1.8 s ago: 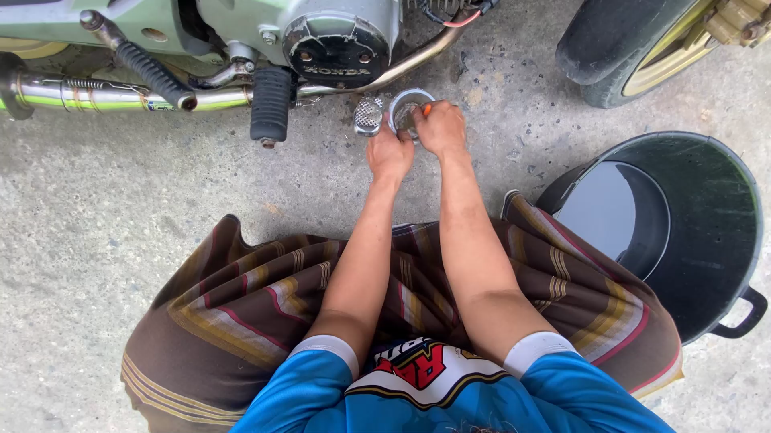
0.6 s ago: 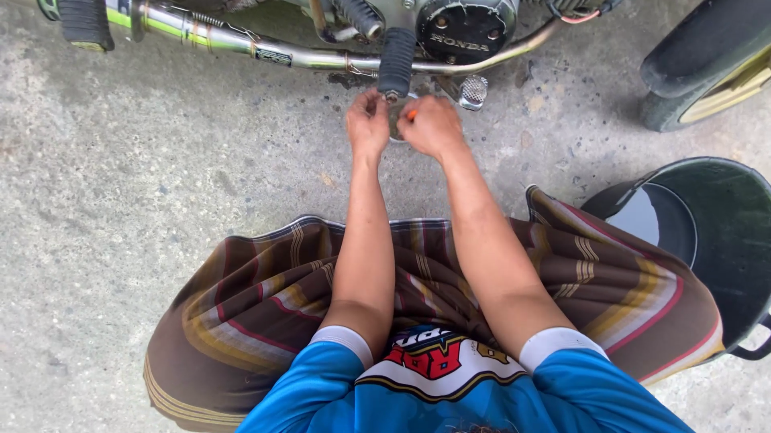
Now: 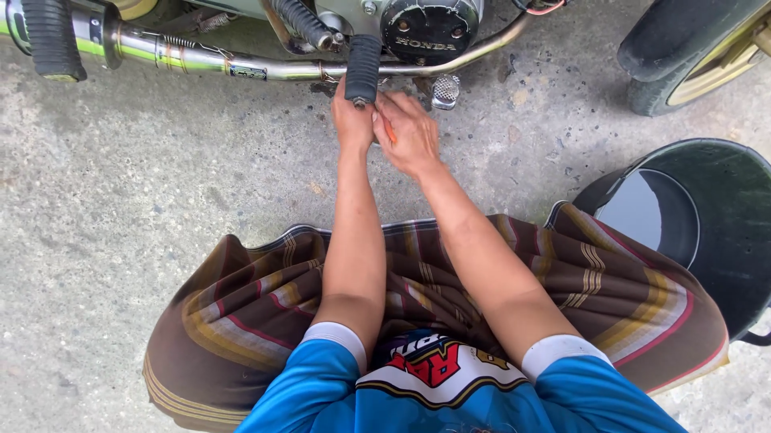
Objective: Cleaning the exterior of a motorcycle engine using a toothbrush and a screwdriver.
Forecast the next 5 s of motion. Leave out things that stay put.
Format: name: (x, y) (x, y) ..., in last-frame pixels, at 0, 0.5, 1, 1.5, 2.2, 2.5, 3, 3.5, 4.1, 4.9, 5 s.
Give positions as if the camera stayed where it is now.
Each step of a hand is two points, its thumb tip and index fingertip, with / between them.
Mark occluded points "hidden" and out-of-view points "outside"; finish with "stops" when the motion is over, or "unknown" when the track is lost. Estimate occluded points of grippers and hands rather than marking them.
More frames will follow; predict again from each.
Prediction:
pink-orange toothbrush: (387, 126) (378, 132) (371, 147) (379, 140) (390, 131) (381, 130) (414, 107) (319, 68) (338, 51) (355, 48) (332, 43)
kick-start lever with ribbed black rubber grip: (304, 20) (304, 20) (304, 20) (304, 20) (304, 20) (304, 20) (241, 39) (215, 29) (227, 41) stops
left hand: (365, 99)/(354, 71) (370, 91)/(363, 88) (362, 98)/(358, 86) (364, 112)/(361, 96) (351, 74)/(354, 62) (303, 77)/(283, 61) (283, 35)/outside (237, 60)/(238, 8) (240, 56)/(248, 13) stops
right hand: (378, 112)/(377, 90) (374, 126)/(370, 98) (367, 134)/(369, 102) (366, 145)/(371, 115) (379, 129)/(385, 127) (375, 131)/(385, 132) (405, 96)/(410, 97) (343, 91)/(333, 69) (378, 62)/(362, 51) (390, 56)/(372, 47) (368, 56)/(350, 44)

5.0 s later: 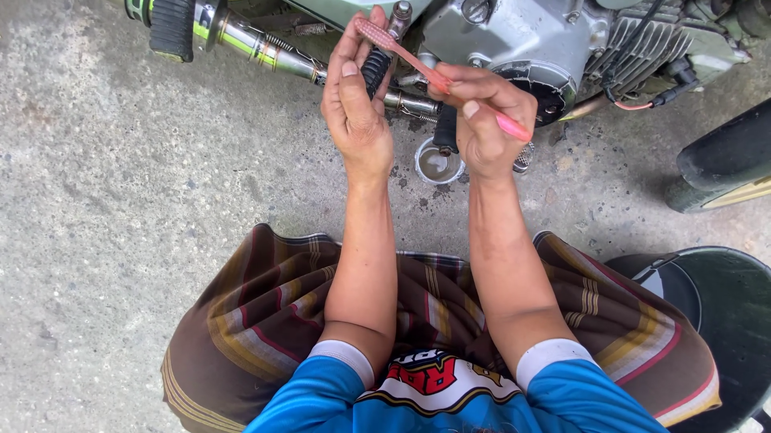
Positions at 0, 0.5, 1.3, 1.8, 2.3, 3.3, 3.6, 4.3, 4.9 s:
pink-orange toothbrush: (440, 81) (459, 92) (457, 114) (439, 121) (431, 99) (456, 117) (445, 114) (452, 86) (478, 84)
kick-start lever with ribbed black rubber grip: (376, 67) (375, 70) (373, 65) (374, 63) (373, 65) (377, 72) (377, 71) (391, 85) (379, 66)
left hand: (345, 69)/(359, 26) (343, 69)/(360, 26) (322, 76)/(347, 23) (320, 87)/(348, 25) (317, 93)/(348, 24) (329, 97)/(341, 21) (333, 106)/(334, 26) (381, 94)/(349, 36) (346, 73)/(359, 34)
right hand: (471, 103)/(457, 86) (488, 109)/(474, 96) (492, 130)/(476, 116) (471, 140)/(459, 125) (457, 118)/(448, 105) (487, 129)/(474, 115) (478, 125)/(451, 109) (488, 97)/(468, 81) (519, 99)/(499, 78)

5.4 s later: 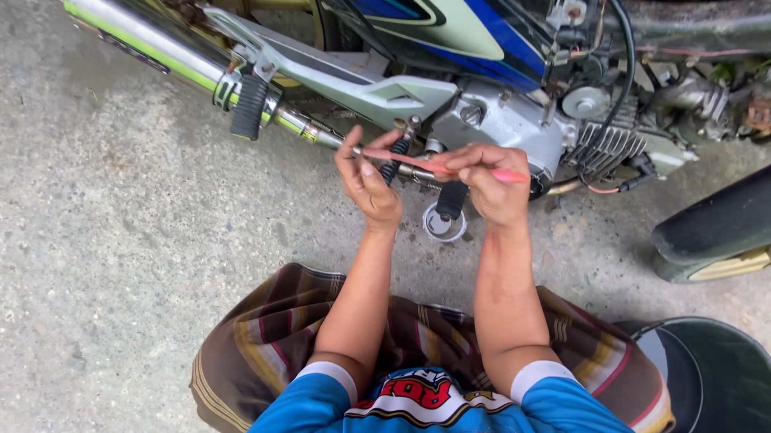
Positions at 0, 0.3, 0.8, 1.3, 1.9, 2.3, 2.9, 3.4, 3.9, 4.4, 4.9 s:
pink-orange toothbrush: (441, 167) (458, 162) (456, 156) (481, 129) (455, 168) (445, 160) (482, 160) (489, 151) (487, 149) (472, 127) (464, 180)
left hand: (366, 163)/(360, 130) (364, 163)/(360, 135) (375, 141)/(382, 120) (386, 139)/(400, 131) (398, 141)/(411, 134) (394, 144)/(406, 136) (408, 153)/(413, 134) (402, 159)/(410, 139) (396, 141)/(414, 134) (389, 137)/(413, 134) (375, 138)/(410, 133)
right hand: (468, 174)/(452, 167) (486, 170)/(472, 160) (480, 166)/(471, 157) (527, 115)/(522, 80) (520, 155)/(472, 155) (491, 146)/(450, 154) (570, 160)/(506, 164) (580, 158)/(512, 154) (569, 146)/(506, 146) (536, 104)/(480, 131) (541, 186)/(482, 187)

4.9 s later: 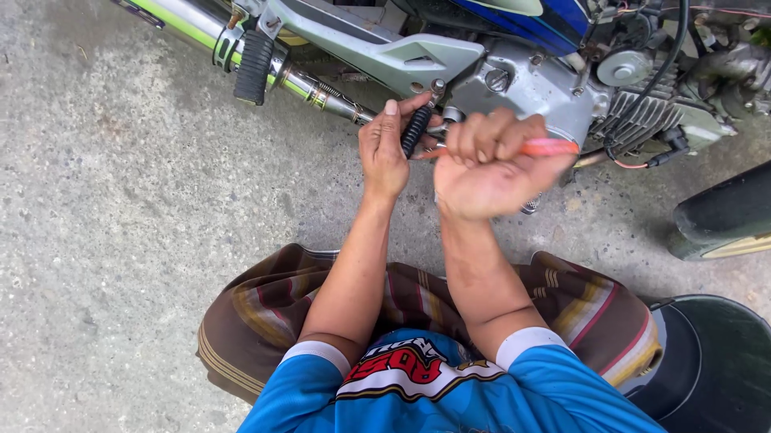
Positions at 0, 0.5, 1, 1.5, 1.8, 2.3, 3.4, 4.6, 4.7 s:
pink-orange toothbrush: (488, 149) (494, 148) (485, 123) (465, 141) (503, 137) (492, 140) (467, 138) (512, 207) (512, 214)
kick-start lever with ribbed black rubber grip: (414, 130) (415, 131) (416, 136) (415, 130) (419, 117) (402, 117) (399, 122) (415, 97) (415, 97)
left hand: (389, 101)/(426, 96) (382, 107)/(424, 97) (392, 109)/(412, 96) (427, 134)/(396, 73) (415, 135)/(413, 82) (397, 134)/(408, 80) (406, 141)/(414, 76) (439, 177)/(440, 168) (442, 183)/(440, 170)
right hand: (576, 157)/(507, 157) (588, 151)/(512, 158) (508, 122)/(490, 119) (489, 155)/(483, 140) (532, 145)/(518, 134) (519, 152)/(509, 141) (484, 152)/(476, 145) (532, 208)/(517, 201) (523, 215)/(512, 206)

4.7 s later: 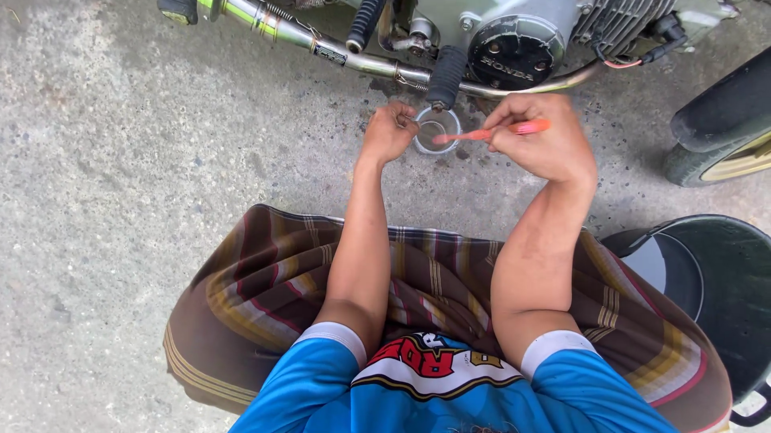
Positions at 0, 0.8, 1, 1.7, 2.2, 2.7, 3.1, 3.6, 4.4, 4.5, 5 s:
pink-orange toothbrush: (488, 133) (481, 130) (479, 129) (396, 93) (418, 83) (452, 54) (386, 105) (387, 103) (398, 95) stops
kick-start lever with ribbed black rubber grip: (366, 20) (366, 20) (366, 20) (382, 39) (378, 49) (365, 44) (373, 44) (374, 47) (360, 46) stops
left hand: (414, 126)/(411, 113) (406, 80)/(395, 63) (378, 58)/(371, 30) (354, 50)/(376, 12) (347, 56)/(378, 22) (347, 61)/(358, 4) (336, 58)/outside (328, 63)/(383, 42) (357, 69)/(392, 57) (354, 72)/(384, 54) (404, 69)/(398, 45)
right hand: (500, 132)/(488, 125) (438, 136)/(451, 135) (482, 129)/(480, 120) (391, 101)/(394, 88) (420, 82)/(419, 70) (465, 76)/(461, 59) (369, 124)/(385, 93) (371, 130)/(384, 95) (383, 139)/(400, 103) (390, 140)/(406, 105) (392, 143)/(408, 106)

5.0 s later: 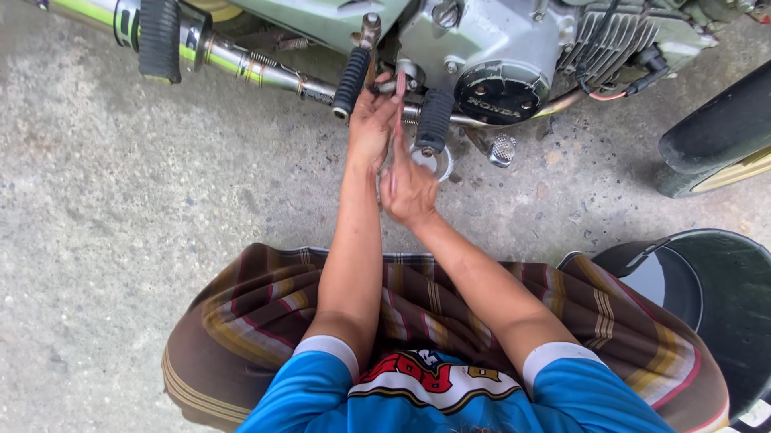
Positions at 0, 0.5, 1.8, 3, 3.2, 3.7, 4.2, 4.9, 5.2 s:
pink-orange toothbrush: (398, 126) (408, 125) (424, 81) (416, 76) (421, 49) (447, 1) outside (409, 9) (396, 14)
kick-start lever with ribbed black rubber grip: (352, 81) (352, 81) (359, 82) (359, 102) stops
left hand: (398, 95)/(391, 72) (383, 88)/(377, 66) (340, 95)/(358, 20) (398, 95)/(361, 66) (396, 80)/(375, 60) (390, 63)/(370, 59) (375, 79)/(370, 59) (381, 82)/(362, 69) (400, 102)/(352, 68)
right hand: (390, 169)/(404, 132) (402, 168)/(408, 132) (459, 128)/(440, 88) (423, 87)/(415, 66) (418, 49)/(416, 40) outside outside (397, 6)/(400, 3) (384, 30)/(383, 24)

